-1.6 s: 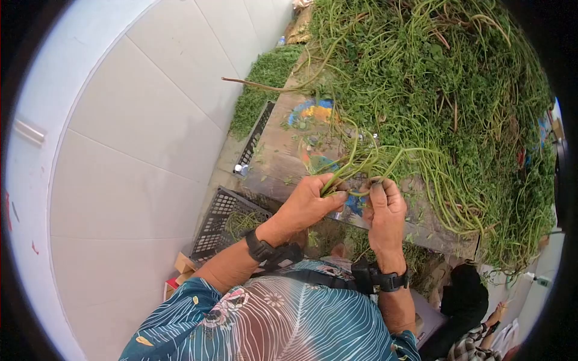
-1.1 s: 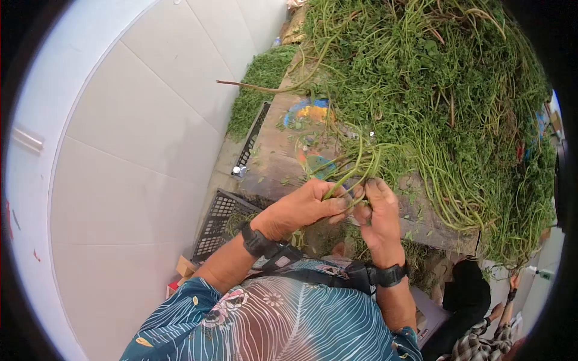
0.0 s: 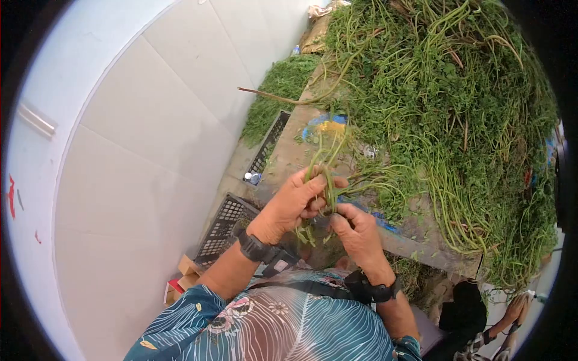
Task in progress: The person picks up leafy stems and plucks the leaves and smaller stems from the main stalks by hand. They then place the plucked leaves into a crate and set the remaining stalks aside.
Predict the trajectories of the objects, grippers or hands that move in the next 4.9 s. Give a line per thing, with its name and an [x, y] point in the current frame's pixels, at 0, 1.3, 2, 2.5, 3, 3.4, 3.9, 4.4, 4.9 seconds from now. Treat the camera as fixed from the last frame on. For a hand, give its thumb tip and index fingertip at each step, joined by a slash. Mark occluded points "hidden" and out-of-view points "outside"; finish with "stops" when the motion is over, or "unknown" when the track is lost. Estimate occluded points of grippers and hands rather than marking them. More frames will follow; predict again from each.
long branching green stalks: [325, 176] [293, 154] [356, 167] [325, 176] [281, 161] [301, 179] [286, 168] [223, 170] [190, 195]
left hand: [326, 176]/[333, 184] [314, 163]/[313, 172] [299, 148]/[301, 160] [324, 167]/[328, 173] [283, 165]/[288, 168] [302, 203]/[308, 202] [289, 178]/[303, 175] [219, 161]/[227, 166] [180, 186]/[191, 190]
right hand: [335, 217]/[330, 212] [336, 223]/[327, 226] [362, 217]/[351, 224] [328, 248]/[327, 257] [335, 226]/[328, 229] [309, 220]/[307, 209] [315, 221]/[314, 211] [332, 214]/[326, 213] [293, 221]/[288, 221]

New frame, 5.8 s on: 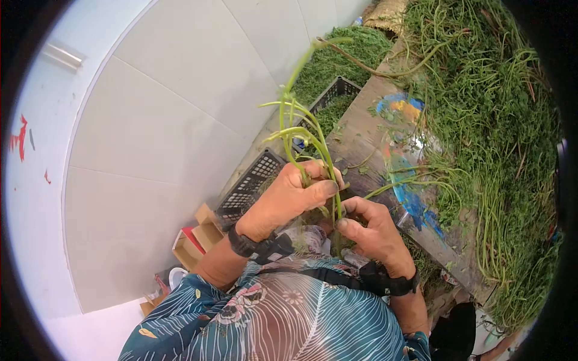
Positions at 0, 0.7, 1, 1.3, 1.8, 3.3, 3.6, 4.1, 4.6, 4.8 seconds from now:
long branching green stalks: [314, 153] [311, 164] [337, 235] [294, 175] [344, 196] hidden hidden hidden hidden hidden
forked leafy green stem: [411, 180] [411, 180] [411, 180] [411, 180] [411, 180] [411, 180] [411, 180] [452, 190] [459, 213] [445, 211]
left hand: [334, 182]/[338, 185] [332, 181]/[329, 181] [349, 217]/[349, 212] [317, 161]/[319, 176] [341, 214]/[346, 212] [304, 153]/[307, 156] [371, 196]/[375, 179] [410, 212]/[415, 207] [404, 228]/[411, 224] [424, 217]/[424, 214]
right hand: [339, 225]/[335, 213] [347, 213]/[342, 207] [360, 203]/[353, 199] [362, 193]/[356, 191] [366, 184]/[359, 177] [436, 227]/[430, 226] [437, 234]/[432, 234] [439, 233]/[432, 227] [489, 215]/[485, 216] [453, 210]/[449, 205]

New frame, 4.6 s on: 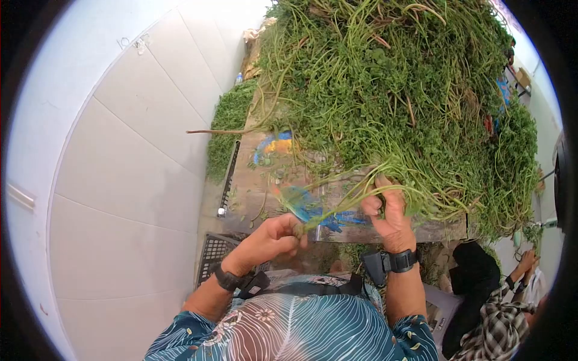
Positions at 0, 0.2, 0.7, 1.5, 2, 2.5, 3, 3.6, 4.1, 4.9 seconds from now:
forked leafy green stem: [352, 199] [337, 205] [328, 204] [330, 200] [340, 204] [333, 204] [333, 203] [322, 204] [326, 210] [331, 210]
left hand: [297, 242]/[303, 235] [302, 226]/[305, 222] [307, 216]/[305, 217] [317, 222]/[318, 214] [328, 224]/[330, 218] [327, 222]/[325, 215] [326, 222]/[329, 219] [322, 217]/[321, 216] [321, 228]/[320, 225] [330, 223]/[326, 232]
right hand: [377, 181]/[373, 185] [339, 201]/[335, 199] [355, 214]/[349, 204] [338, 220]/[330, 213] [340, 217]/[335, 215] [341, 216]/[337, 215] [344, 213]/[338, 219] [333, 221]/[331, 210] [333, 224]/[330, 223] [344, 227]/[335, 218]

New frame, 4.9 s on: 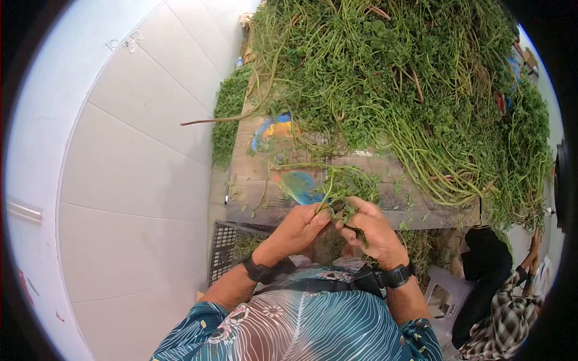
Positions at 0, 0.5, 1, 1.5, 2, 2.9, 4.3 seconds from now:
forked leafy green stem: [332, 199] [342, 202] [338, 203] [338, 207] [342, 212] [345, 218] [341, 218]
handful of plucked leaves: [356, 229] [359, 224] [356, 213] [361, 210] [363, 213] [371, 209] [414, 194]
left hand: [331, 213]/[328, 222] [333, 217]/[332, 212] [326, 213]/[324, 212] [328, 212]/[330, 219] [332, 219]/[333, 216] [335, 224]/[339, 218] [327, 213]/[317, 211]
right hand: [347, 217]/[337, 208] [342, 207]/[338, 205] [343, 215]/[341, 211] [348, 213]/[341, 209] [349, 216]/[344, 213] [357, 215]/[350, 211] [401, 193]/[399, 188]

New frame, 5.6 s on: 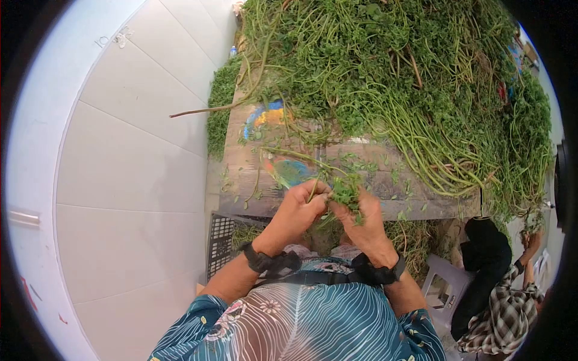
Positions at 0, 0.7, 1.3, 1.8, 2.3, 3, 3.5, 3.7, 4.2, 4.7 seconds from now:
forked leafy green stem: [325, 197] [332, 203] [342, 204] [349, 206] [348, 211] [336, 216] [339, 213] [338, 214] [320, 215] [295, 228]
handful of plucked leaves: [349, 195] [363, 206] [372, 204] [392, 197] [397, 204] [350, 231] [400, 199] [363, 221] [410, 196] [398, 208]
left hand: [326, 200]/[330, 201] [323, 200]/[325, 197] [341, 218]/[338, 213] [344, 218]/[343, 214] [342, 226]/[340, 222] [340, 230]/[336, 227] [332, 206]/[329, 215] [332, 205]/[329, 214] [315, 195]/[320, 205] [269, 167]/[279, 174]
right hand: [331, 205]/[333, 191] [352, 214]/[347, 210] [359, 206]/[357, 202] [382, 203]/[380, 194] [384, 206]/[384, 197] [355, 228]/[356, 220] [386, 203]/[382, 199] [357, 230]/[359, 216] [417, 183]/[408, 181] [398, 192]/[396, 193]

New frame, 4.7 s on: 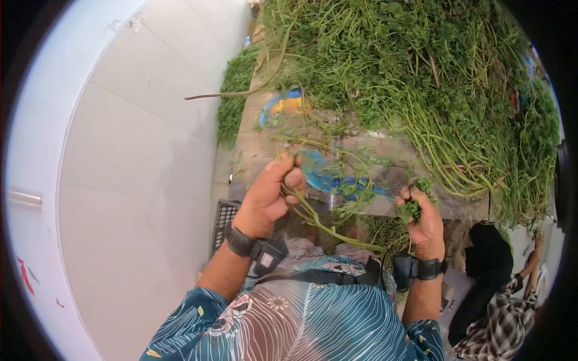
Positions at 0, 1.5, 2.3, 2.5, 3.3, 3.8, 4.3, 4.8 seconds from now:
thin curved leafy sprig: [334, 149] hidden [341, 185] [349, 181] [332, 184] [331, 171] [343, 186] [333, 178]
handful of plucked leaves: [414, 203] [402, 172] [378, 193] [400, 171] [354, 192] [377, 185] [365, 185] [424, 181]
left hand: [289, 153]/[298, 161] [205, 243]/[207, 240] [318, 193]/[326, 173] [325, 195]/[325, 195] [326, 198]/[320, 205] [319, 194]/[319, 198] [330, 203]/[322, 212] [308, 190]/[304, 203]
right hand: [415, 187]/[412, 188] [391, 173]/[410, 167] [367, 199]/[364, 186] [382, 177]/[382, 168] [343, 202]/[342, 192] [357, 191]/[356, 179] [352, 186]/[351, 180] [418, 168]/[418, 165]

